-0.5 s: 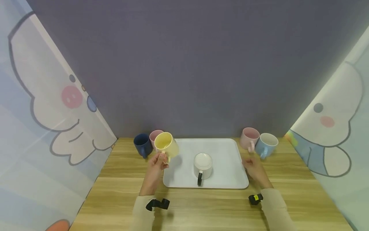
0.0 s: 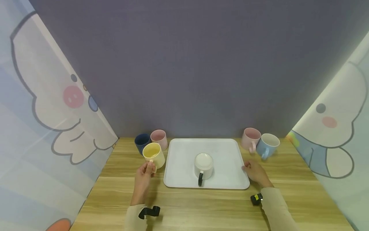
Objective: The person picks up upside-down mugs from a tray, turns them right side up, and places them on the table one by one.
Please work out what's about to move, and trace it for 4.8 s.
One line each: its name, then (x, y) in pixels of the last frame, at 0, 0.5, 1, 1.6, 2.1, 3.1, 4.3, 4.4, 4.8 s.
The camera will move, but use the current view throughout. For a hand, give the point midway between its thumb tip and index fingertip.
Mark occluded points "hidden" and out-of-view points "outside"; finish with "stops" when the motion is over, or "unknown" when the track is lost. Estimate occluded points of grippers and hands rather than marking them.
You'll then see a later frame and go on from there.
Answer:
white mug with black handle: (204, 166) (204, 166) (204, 166) (204, 166) (204, 166) (204, 166) (203, 160) (203, 158) (204, 152)
left hand: (151, 166) (150, 169) (150, 170) (147, 168) (171, 168) (204, 180) (204, 172) (204, 170) (204, 163)

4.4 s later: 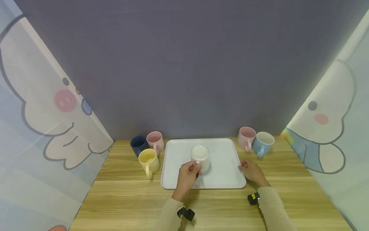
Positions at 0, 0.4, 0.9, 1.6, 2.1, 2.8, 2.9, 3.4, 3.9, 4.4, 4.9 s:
white mug with black handle: (200, 158) (200, 152) (199, 146) (200, 144) (200, 144) (200, 143) (200, 143) (200, 145) (204, 145) (212, 148) (242, 152)
left hand: (201, 171) (201, 163) (200, 156) (200, 153) (199, 153) (193, 152) (193, 153) (194, 156) (198, 158) (208, 165) (176, 168)
right hand: (243, 169) (243, 169) (243, 170) (243, 170) (243, 170) (243, 169) (243, 169) (224, 161) (214, 160) (221, 163) (246, 168)

